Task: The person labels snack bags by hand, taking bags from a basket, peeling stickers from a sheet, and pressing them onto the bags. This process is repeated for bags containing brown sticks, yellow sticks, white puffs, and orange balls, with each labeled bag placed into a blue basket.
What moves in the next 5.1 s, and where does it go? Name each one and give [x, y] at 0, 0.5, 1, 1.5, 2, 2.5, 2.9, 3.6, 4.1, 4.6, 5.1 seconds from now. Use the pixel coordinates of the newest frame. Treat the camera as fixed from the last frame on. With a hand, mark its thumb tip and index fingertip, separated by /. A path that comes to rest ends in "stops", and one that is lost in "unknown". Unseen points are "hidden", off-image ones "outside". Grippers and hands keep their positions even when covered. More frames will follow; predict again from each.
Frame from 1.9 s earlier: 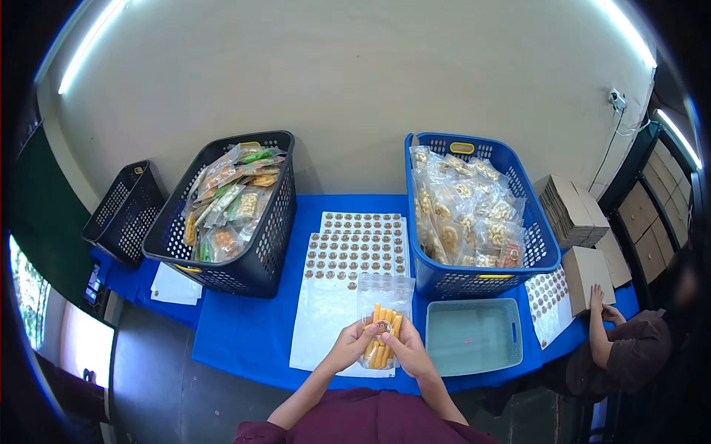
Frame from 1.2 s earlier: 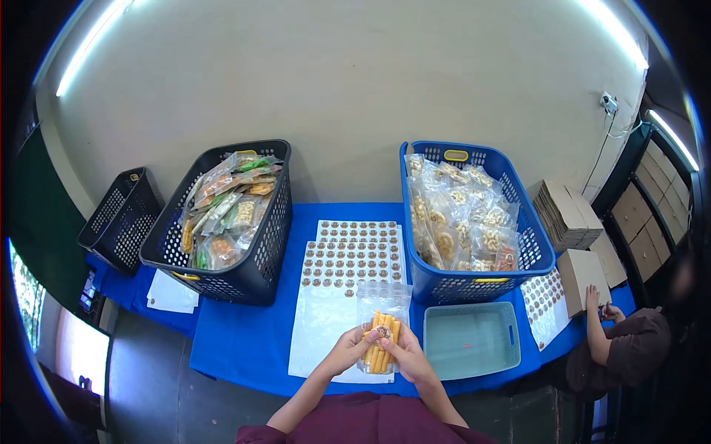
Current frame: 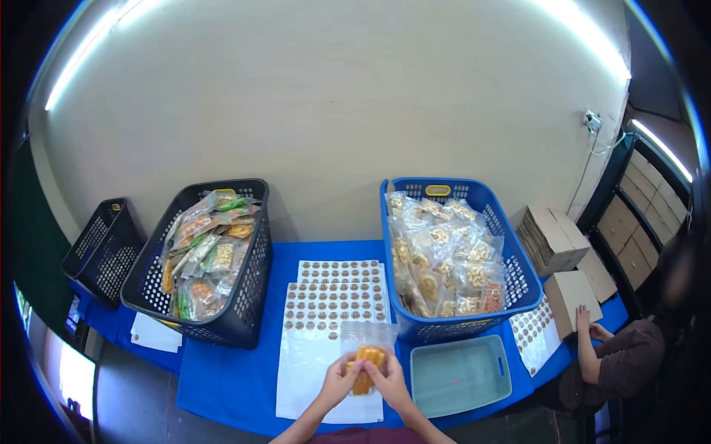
clear bag of yellow sticks: [367, 360] [353, 359] [346, 369] [321, 352] [338, 386] [361, 380] [334, 358] [330, 387] [366, 379] [323, 387] [564, 282]
left hand: [360, 363]/[363, 354] [342, 336]/[345, 339] [351, 358]/[353, 358] [312, 331]/[312, 336] [357, 369]/[361, 370] [366, 374]/[368, 375] [320, 345]/[322, 350] [317, 344]/[314, 368] [328, 368]/[376, 365] [297, 379]/[309, 367] [249, 391]/[257, 385]
right hand: [368, 363]/[369, 349] [361, 375]/[366, 357] [359, 364]/[364, 364] [342, 372]/[351, 374] [354, 398]/[354, 389] [372, 383]/[376, 381] [355, 387]/[360, 385] [398, 417]/[377, 407] [398, 417]/[398, 404] [342, 422]/[336, 412] [521, 335]/[549, 325]

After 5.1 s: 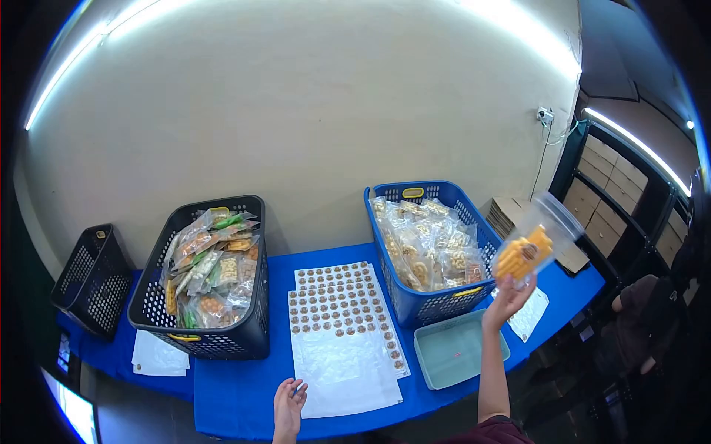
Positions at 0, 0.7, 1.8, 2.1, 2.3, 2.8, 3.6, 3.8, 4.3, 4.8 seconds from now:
clear bag of yellow sticks: [533, 244] [454, 274] stops
clear bag of white puffs: hidden hidden hidden [168, 248] [167, 223] [353, 398] [299, 351] [280, 358] [226, 361] [236, 372]
left hand: [287, 385]/[292, 379] [331, 366]/[332, 363] [183, 262]/[180, 258] [181, 274]/[167, 258] [166, 246]/[164, 235] [298, 389]/[307, 384] [303, 368]/[301, 354] [283, 370]/[283, 364] [232, 368]/[228, 358] [239, 380]/[238, 370]
right hand: [508, 277]/[528, 268] [434, 343]/[432, 346] [366, 375]/[363, 381] [387, 399]/[382, 404] [373, 399]/[368, 402] [353, 387]/[352, 383] [314, 375]/[306, 370] [301, 391]/[300, 386] [335, 341]/[347, 327] [340, 342]/[346, 331]

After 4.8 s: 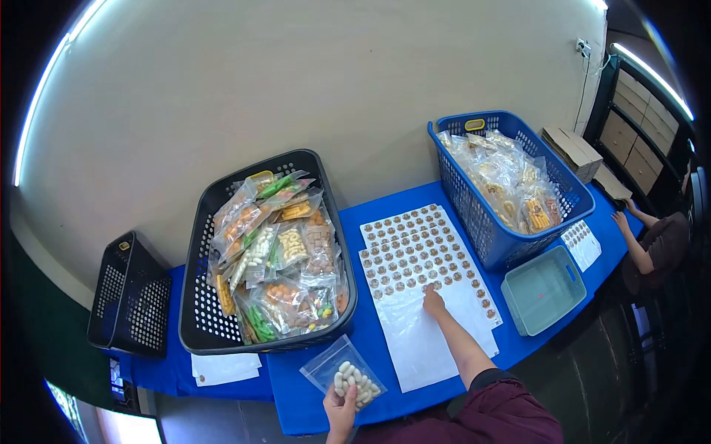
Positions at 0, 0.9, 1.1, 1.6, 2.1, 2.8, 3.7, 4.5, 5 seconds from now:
clear bag of white puffs: [345, 376] [323, 376] [333, 372] [347, 371] [350, 374] [434, 347] [469, 341] [534, 284] [535, 287]
round brown sticker: [426, 289] [426, 289] [426, 289] [426, 289] [426, 289] [427, 292] [510, 293] [543, 291] [541, 294]
left hand: [354, 386]/[347, 372] [330, 384]/[324, 374] [340, 382]/[334, 372] [356, 382]/[350, 370] [361, 386]/[353, 373] [442, 360]/[433, 350] [478, 347]/[472, 340] [531, 295]/[522, 283] [539, 299]/[527, 285]
right hand: [427, 299]/[431, 285] [427, 298]/[426, 286] [427, 296]/[429, 283] [427, 296]/[428, 285] [424, 304]/[425, 291] [421, 307]/[423, 293] [513, 293]/[510, 292] [546, 289]/[546, 272] [546, 292]/[547, 274]

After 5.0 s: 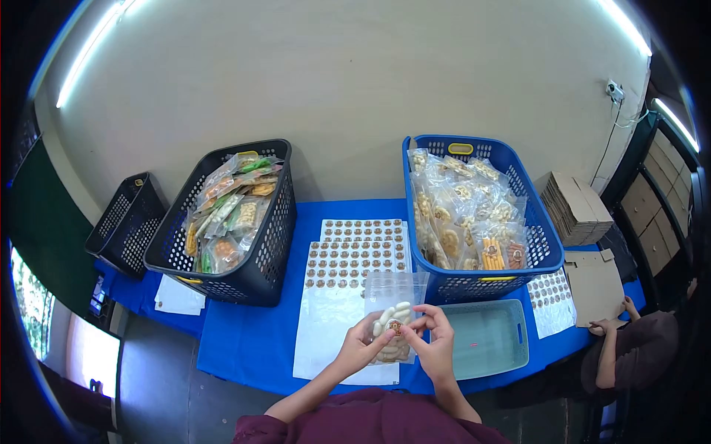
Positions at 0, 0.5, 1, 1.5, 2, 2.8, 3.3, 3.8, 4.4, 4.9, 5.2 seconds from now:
clear bag of white puffs: [394, 317] [388, 318] [380, 313] [388, 321] [388, 321] [415, 332] [421, 343] [362, 345] [323, 355] [286, 351] [292, 344]
round brown sticker: [396, 327] [391, 327] [396, 331] [388, 329] [390, 329] [416, 342] [418, 354] [360, 355] [318, 361] [284, 359] [288, 351]
left hand: [392, 332]/[393, 313] [384, 330]/[388, 315] [363, 315]/[377, 313] [377, 326]/[387, 317] [384, 331]/[387, 318] [414, 351]/[414, 331] [418, 364]/[419, 341] [358, 361]/[360, 346] [316, 362]/[321, 353] [286, 349]/[287, 348] [285, 353]/[291, 341]
right hand: [404, 329]/[415, 311] [401, 327]/[407, 317] [406, 330]/[405, 327] [397, 331]/[406, 317] [400, 331]/[416, 314] [418, 338]/[419, 331] [425, 349]/[426, 341] [364, 349]/[366, 342] [326, 359]/[328, 353] [288, 366]/[301, 351] [289, 355]/[302, 344]

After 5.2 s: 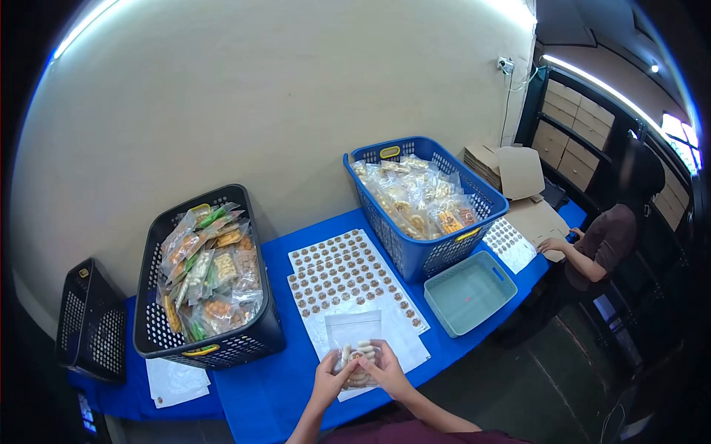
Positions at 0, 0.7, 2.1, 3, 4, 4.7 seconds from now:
clear bag of white puffs: [355, 351] [372, 347] [454, 291] [475, 298] [459, 240] [494, 288]
round brown sticker: [355, 359] [370, 354] [449, 301] hidden hidden [498, 289]
left hand: [355, 361]/[349, 351] [363, 349]/[368, 349] [441, 278]/[443, 285] [475, 277]/[473, 284] [438, 225]/[441, 232] [484, 247]/[489, 249]
right hand: [362, 359]/[364, 345] [371, 356]/[376, 346] [475, 292]/[474, 275] [506, 277]/[506, 272] [530, 271]/[532, 278] [512, 300]/[506, 306]

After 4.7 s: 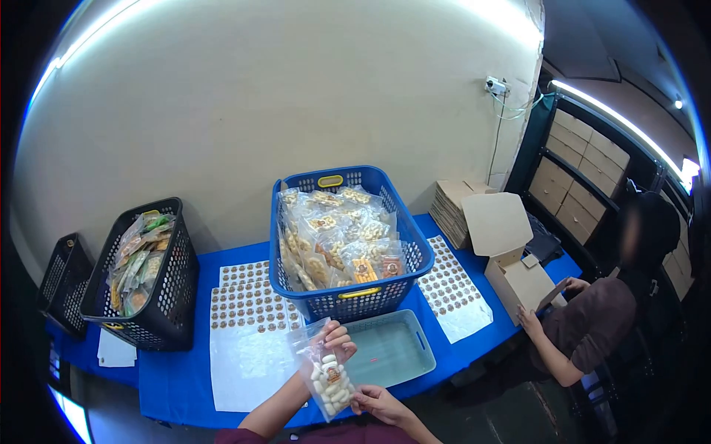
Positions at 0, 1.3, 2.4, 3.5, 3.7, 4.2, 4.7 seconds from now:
clear bag of white puffs: [325, 372] [275, 282] hidden hidden hidden hidden hidden
clear bag of beige puffs: [150, 268] [150, 268] [150, 268] [150, 268] [151, 268] [124, 236] [204, 341]
round brown sticker: [332, 375] [282, 294] hidden hidden hidden hidden hidden
left hand: [329, 321]/[328, 327] [294, 320]/[301, 328] [140, 315]/[134, 304] [148, 275]/[147, 275] [154, 294]/[154, 288] [112, 255]/[105, 247] [190, 362]/[190, 355]
right hand: [357, 394]/[350, 397] [380, 350]/[374, 358] [354, 345]/[356, 357] [241, 359]/[240, 371] [245, 364]/[243, 374] [216, 362]/[217, 373] [209, 351]/[218, 343]

